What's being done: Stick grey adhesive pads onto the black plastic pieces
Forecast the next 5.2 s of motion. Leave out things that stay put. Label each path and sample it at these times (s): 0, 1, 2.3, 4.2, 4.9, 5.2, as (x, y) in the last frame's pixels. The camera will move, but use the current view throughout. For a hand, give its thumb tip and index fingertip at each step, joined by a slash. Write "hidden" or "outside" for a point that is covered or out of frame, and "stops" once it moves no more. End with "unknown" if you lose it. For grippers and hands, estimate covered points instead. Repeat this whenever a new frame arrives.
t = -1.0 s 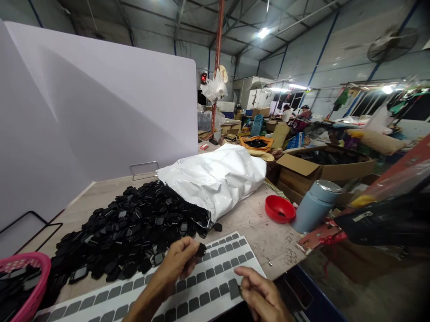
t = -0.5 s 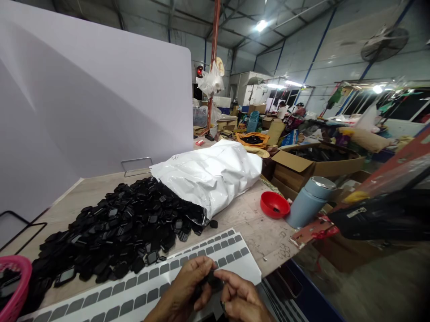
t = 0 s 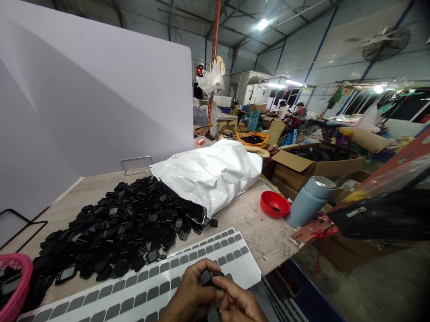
black plastic piece: (208, 278) (210, 279) (216, 261) hidden hidden hidden
grey adhesive pad: (213, 316) (221, 280) hidden hidden hidden hidden
grey adhesive pad: hidden hidden (228, 279) hidden (212, 312) (218, 297)
thin metal hand tool: (226, 297) (231, 284) hidden hidden hidden hidden
left hand: (222, 295)/(215, 271) (223, 297)/(221, 274) (229, 261)/(226, 261) (134, 263)/(146, 263) (214, 300)/(213, 274) (218, 298)/(215, 278)
right hand: (225, 315)/(212, 281) (235, 286)/(224, 278) (244, 273)/(239, 278) unknown

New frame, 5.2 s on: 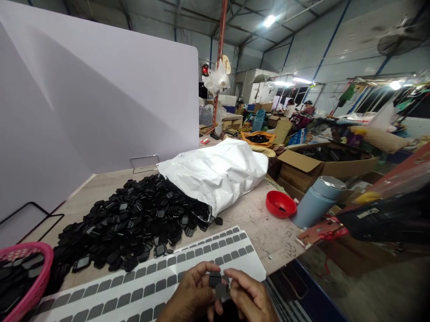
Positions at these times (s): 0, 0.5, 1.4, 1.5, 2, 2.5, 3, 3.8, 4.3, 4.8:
grey adhesive pad: (222, 292) (218, 282) hidden hidden hidden hidden hidden hidden hidden hidden
left hand: (223, 292)/(220, 273) (224, 295)/(222, 273) (219, 261)/(213, 262) (221, 262)/(214, 263) (240, 262)/(251, 253) (246, 269)/(254, 254) (245, 266)/(255, 256) (244, 268)/(256, 257) (241, 267)/(255, 257) (242, 269)/(260, 254)
right hand: (230, 288)/(220, 275) (231, 283)/(222, 281) (257, 272)/(247, 273) (266, 265)/(257, 266) (260, 244)/(257, 248) stops

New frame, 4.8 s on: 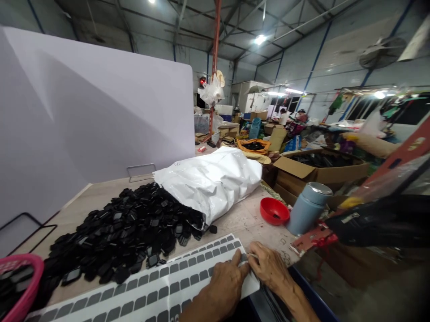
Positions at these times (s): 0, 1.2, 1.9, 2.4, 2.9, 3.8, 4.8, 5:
black plastic piece: hidden (190, 254) (212, 280) (215, 279) (214, 297) (216, 290) (224, 292) (219, 293)
grey adhesive pad: hidden (233, 279) (221, 291) (212, 300) (218, 320) (220, 285) (220, 291) (220, 292)
thin metal hand tool: hidden (240, 279) (233, 293) (227, 305) (228, 298) (229, 287) hidden hidden
left hand: (236, 280)/(254, 263) (190, 240)/(187, 255) (212, 270)/(213, 271) (219, 282)/(215, 274) (221, 292)/(222, 285) (225, 308)/(222, 282) (221, 290)/(225, 285) (220, 284)/(224, 287)
right hand: (253, 254)/(251, 258) (242, 278)/(236, 273) (227, 301)/(217, 273) (225, 292)/(214, 275) (225, 314)/(211, 294) (233, 288)/(226, 278) (232, 293)/(221, 290) (232, 294)/(221, 292)

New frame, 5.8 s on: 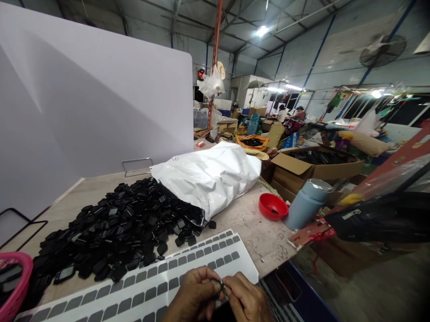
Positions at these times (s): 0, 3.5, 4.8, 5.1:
black plastic piece: hidden (171, 265) (202, 277) (204, 279)
grey adhesive pad: hidden (176, 310) (203, 275) (204, 277)
left hand: (221, 284)/(220, 284) (168, 258)/(174, 268) (205, 293)/(209, 268) (205, 296)/(210, 270)
right hand: (230, 288)/(223, 294) (186, 301)/(181, 269) (217, 275)/(207, 274) (218, 277)/(209, 277)

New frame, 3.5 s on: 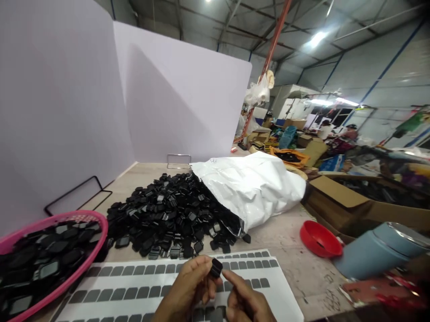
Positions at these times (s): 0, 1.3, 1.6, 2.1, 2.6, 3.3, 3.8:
black plastic piece: (216, 267) (244, 292) (245, 294) hidden hidden hidden hidden
grey adhesive pad: (216, 316) (245, 290) (245, 293) hidden hidden hidden hidden
grey adhesive pad: hidden hidden hidden (267, 281) (267, 281) (273, 291) (279, 298)
left hand: (215, 259)/(216, 270) (248, 311)/(250, 285) (247, 314)/(251, 288) (250, 271)/(243, 270) (266, 266)/(262, 266) (261, 262)/(254, 263) (223, 241)/(223, 242)
right hand: (228, 311)/(220, 274) (261, 296)/(249, 290) (262, 300)/(250, 295) (289, 292)/(277, 288) (282, 282)/(276, 286) (283, 289)/(286, 299) (288, 297)/(289, 309)

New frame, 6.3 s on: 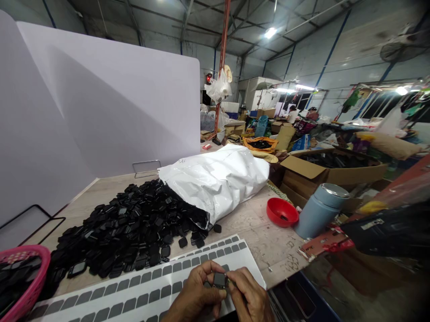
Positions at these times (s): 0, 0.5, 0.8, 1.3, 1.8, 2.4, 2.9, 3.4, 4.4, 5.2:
grey adhesive pad: hidden hidden hidden hidden hidden hidden hidden (242, 236) (239, 266) (226, 284)
thin metal hand tool: (227, 282) hidden hidden hidden hidden hidden hidden hidden (246, 267) hidden
left hand: (227, 296)/(223, 275) (220, 259)/(220, 268) (237, 269)/(255, 264) (234, 271)/(249, 262) (235, 271)/(249, 263) (235, 272)/(250, 264) (238, 269)/(255, 255) (223, 261)/(236, 252) (187, 228)/(188, 238) (223, 282)/(222, 266)
right hand: (233, 283)/(224, 281) (257, 268)/(248, 269) (256, 242)/(251, 246) (254, 241)/(251, 247) (253, 242)/(251, 249) (252, 243)/(250, 248) (250, 243)/(248, 246) (250, 234)/(252, 242) (247, 265)/(242, 266) (230, 294)/(219, 274)

